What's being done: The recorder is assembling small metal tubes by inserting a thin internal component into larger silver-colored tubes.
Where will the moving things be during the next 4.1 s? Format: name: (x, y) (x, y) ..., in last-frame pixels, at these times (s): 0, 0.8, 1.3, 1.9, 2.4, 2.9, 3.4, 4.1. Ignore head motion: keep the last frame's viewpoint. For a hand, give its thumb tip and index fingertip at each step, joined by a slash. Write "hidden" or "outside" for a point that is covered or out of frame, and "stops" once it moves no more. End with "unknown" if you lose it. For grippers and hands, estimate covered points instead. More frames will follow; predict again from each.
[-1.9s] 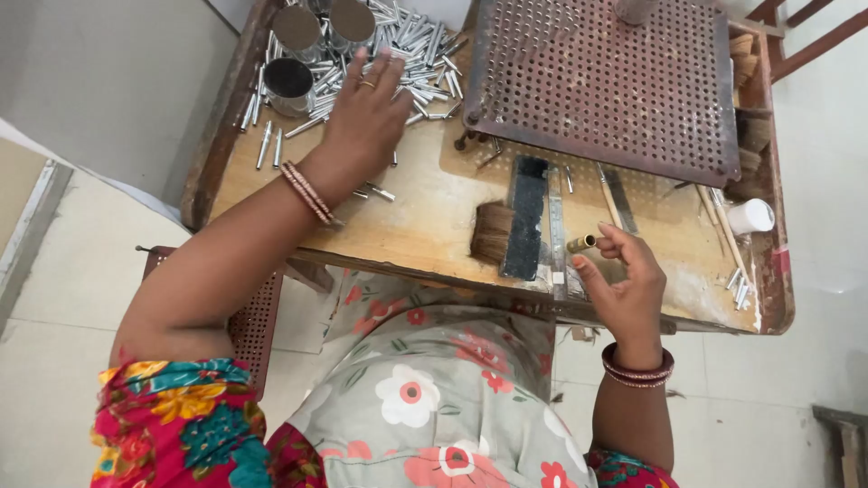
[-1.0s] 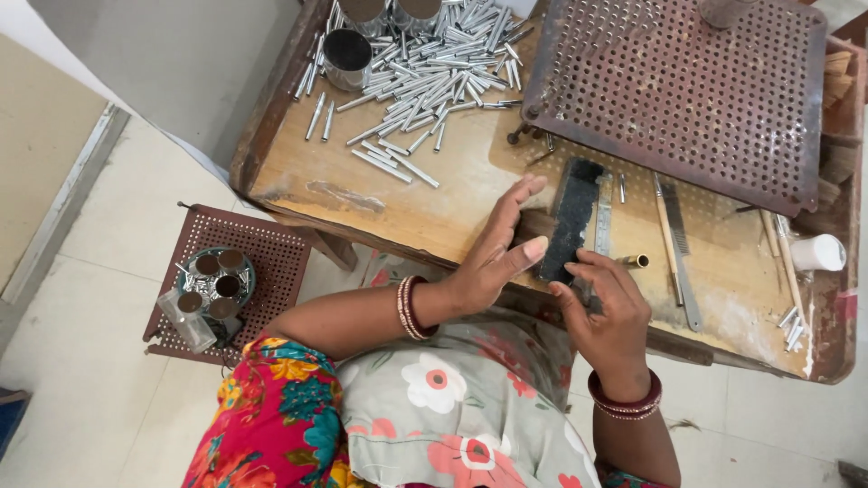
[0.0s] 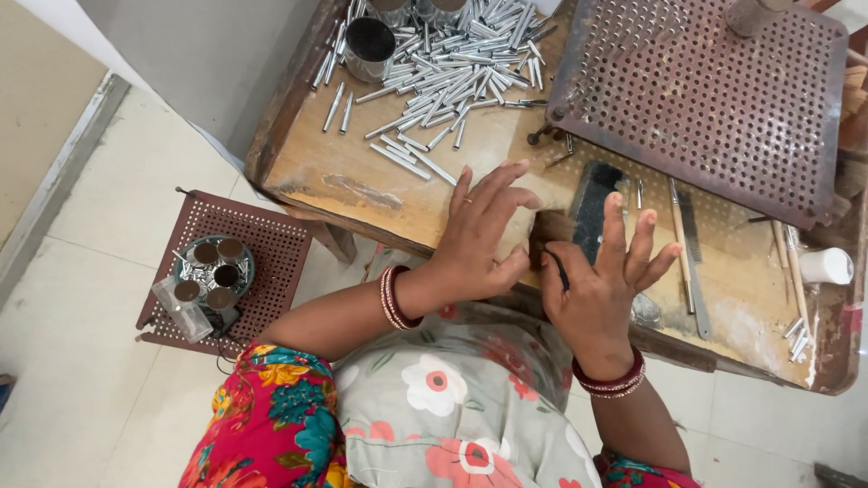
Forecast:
short brass tube: (646, 270) (646, 270) (646, 270) (646, 270) (658, 267) (671, 265) (686, 262) (680, 262)
small tuft of brown bristles: (557, 268) (583, 262) (596, 295) (671, 276) hidden hidden hidden hidden
left hand: (520, 249)/(530, 202) (541, 265)/(539, 232) (587, 288)/(578, 290) (594, 333)/(620, 304) (657, 279)/(702, 238) (658, 269)/(750, 205) (588, 202)/(569, 185) (554, 204)/(546, 187)
right hand: (548, 254)/(554, 251) (590, 265)/(596, 262) (580, 295)/(592, 277) (691, 276)/(686, 270) (683, 275)/(677, 277) (632, 304)/(713, 254) (651, 259)/(667, 253) (644, 262)/(666, 263)

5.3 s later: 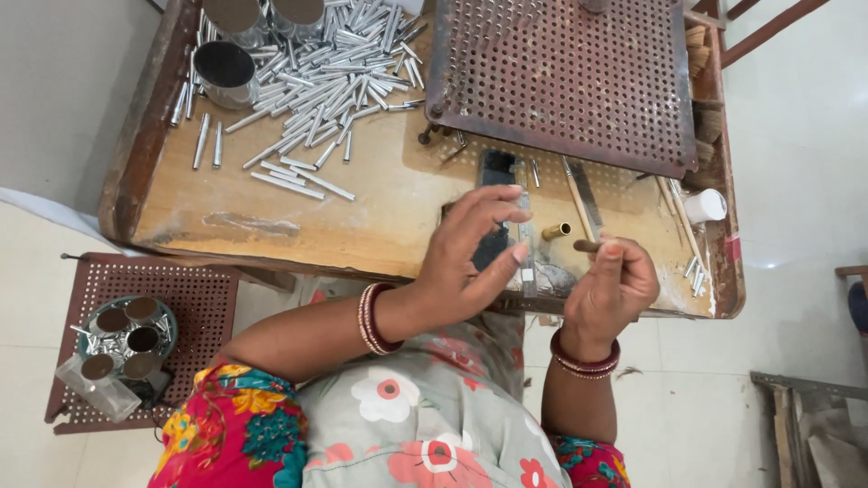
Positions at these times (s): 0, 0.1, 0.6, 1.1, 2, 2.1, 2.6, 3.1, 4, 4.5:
small tuft of brown bristles: (587, 247) (586, 261) (569, 273) (533, 251) hidden hidden hidden (545, 282) hidden hidden
left hand: (521, 248)/(521, 218) (540, 257)/(540, 227) (552, 268)/(540, 272) (516, 244)/(510, 254) (402, 159)/(405, 146) (357, 139)/(359, 127) (459, 250)/(500, 219) (509, 282)/(512, 267) (510, 292)/(512, 283) (505, 290)/(510, 279)
right hand: (606, 243)/(597, 241) (613, 267)/(602, 260) (586, 289)/(580, 270) (601, 289)/(607, 270) (572, 257)/(573, 253) (582, 256)/(583, 249) (566, 275)/(562, 266) (565, 290)/(552, 278) (532, 288)/(543, 282) (540, 301)/(553, 277)

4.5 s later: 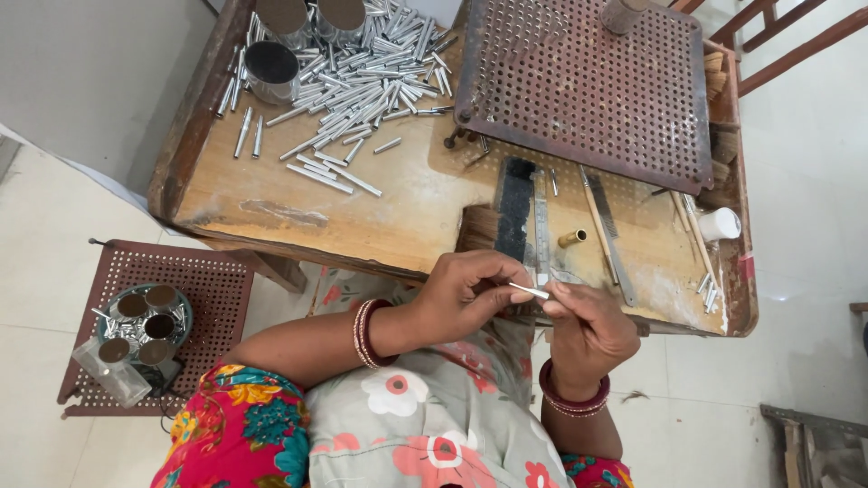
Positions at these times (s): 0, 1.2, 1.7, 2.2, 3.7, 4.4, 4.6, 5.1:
metal-tipped wooden stick: (599, 228) (599, 228) (599, 228) (643, 242) (584, 228) stops
silver ferrule tube: (530, 290) (477, 221) (462, 209) (489, 214) (536, 292) (532, 304) (534, 290) (588, 312)
small tuft of brown bristles: hidden hidden hidden hidden hidden (527, 283) (538, 271) (595, 292)
left hand: (518, 293)/(523, 282) (470, 216)/(472, 198) (456, 221)/(453, 205) (487, 224)/(495, 215) (527, 287)/(533, 272) (522, 276)/(525, 283) (530, 300)/(530, 299) (526, 357)/(519, 328)
right hand: (550, 308)/(564, 285) (628, 317)/(635, 317) (623, 265)/(639, 251) (642, 274)/(647, 276) (534, 303)/(542, 290) (534, 320)/(542, 309) (525, 308)/(539, 306) (583, 325)/(596, 321)

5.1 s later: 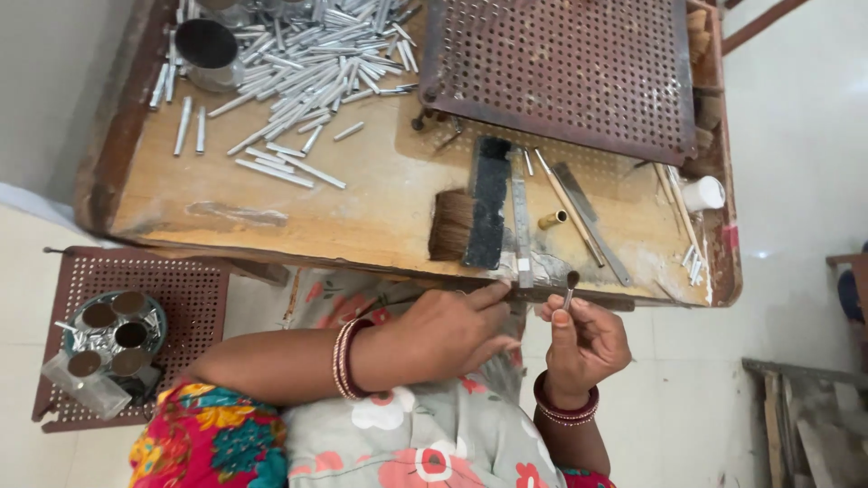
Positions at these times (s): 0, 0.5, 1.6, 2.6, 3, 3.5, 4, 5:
silver ferrule tube: (567, 300) (555, 318) (524, 288) (564, 62) stops
small tuft of brown bristles: (572, 279) (551, 299) (528, 273) (543, 48) stops
small tuft of brown bristles: hidden hidden hidden hidden (450, 242) (479, 252) hidden hidden
left hand: (507, 348)/(498, 318) (508, 336)/(503, 319) (514, 292)/(525, 289) (413, 225)/(381, 170) (430, 257)/(426, 238) (438, 265)/(431, 227) (494, 275)/(488, 276) (564, 220)/(590, 166)
right hand: (563, 311)/(576, 306) (559, 318)/(563, 309) (508, 323)/(515, 305) (442, 252)/(447, 240) (446, 240)/(456, 237) (485, 259)/(498, 250) (501, 280)/(508, 265) (560, 224)/(575, 201)

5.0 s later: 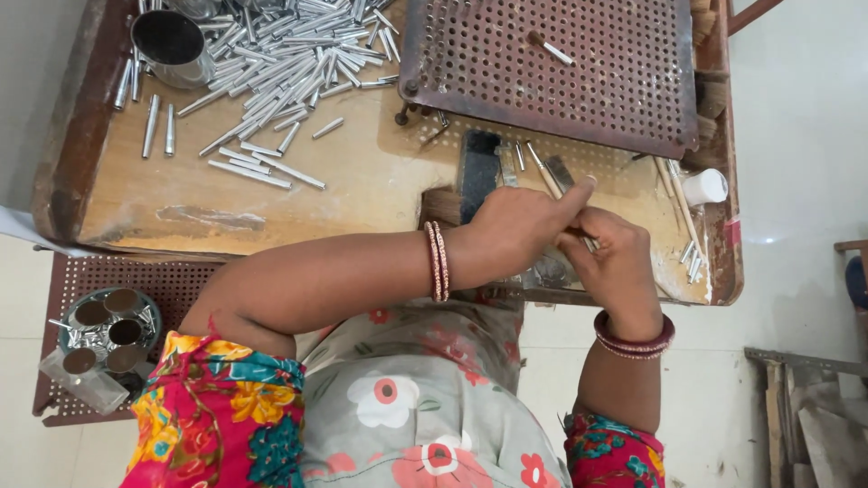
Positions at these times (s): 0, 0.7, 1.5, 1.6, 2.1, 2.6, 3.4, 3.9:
short brass tube: hidden (564, 227) (553, 232) (555, 234) (545, 236) (532, 243) stops
left hand: (559, 231)/(587, 175) (455, 200)/(443, 209) (422, 215)/(410, 203) (421, 214)/(410, 201) (449, 229)/(437, 211) (530, 267)/(529, 255) (478, 240)/(475, 224) (412, 193)/(422, 171)
right hand: (555, 237)/(570, 211) (538, 228)/(559, 222) (534, 232)/(555, 227) (532, 231)/(553, 227) (555, 218)/(561, 214) (587, 273)/(577, 265) (538, 262)/(540, 257) (542, 264)/(544, 252)

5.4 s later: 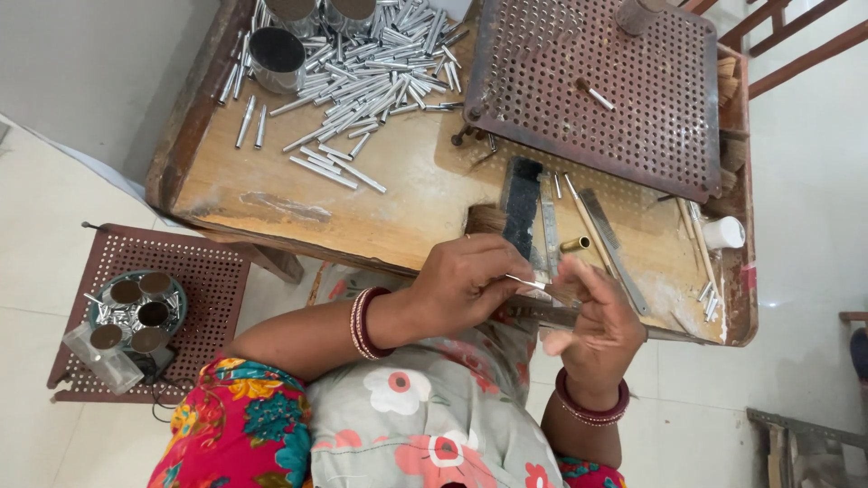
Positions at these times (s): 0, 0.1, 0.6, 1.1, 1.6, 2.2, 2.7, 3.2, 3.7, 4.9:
metal-tipped wooden stick: (591, 230) (591, 230) (591, 230) (591, 230) (551, 290) (602, 250) (598, 241) stops
silver ferrule tube: (529, 283) (527, 284) (540, 288) (506, 240) (497, 216) (508, 233) (544, 302) (535, 309) (541, 298) (579, 322)
small tuft of brown bristles: (553, 290) hidden hidden hidden hidden hidden hidden (529, 287) (545, 277) (575, 304)
left hand: (519, 285)/(525, 274) (521, 288)/(525, 276) (533, 294)/(541, 283) (508, 253)/(507, 246) (495, 224)/(502, 222) (512, 247)/(504, 255) (530, 287)/(541, 274) (524, 277)/(525, 286) (538, 306)/(537, 296) (533, 356)/(525, 336)
right hand: (540, 333)/(575, 272) (556, 314)/(569, 282) (556, 340)/(572, 274) (599, 235)/(611, 224) (565, 305)/(576, 296) (611, 270)/(616, 260) (539, 314)/(549, 297) (534, 321)/(546, 308) (532, 324)/(542, 324) (585, 333)/(584, 320)

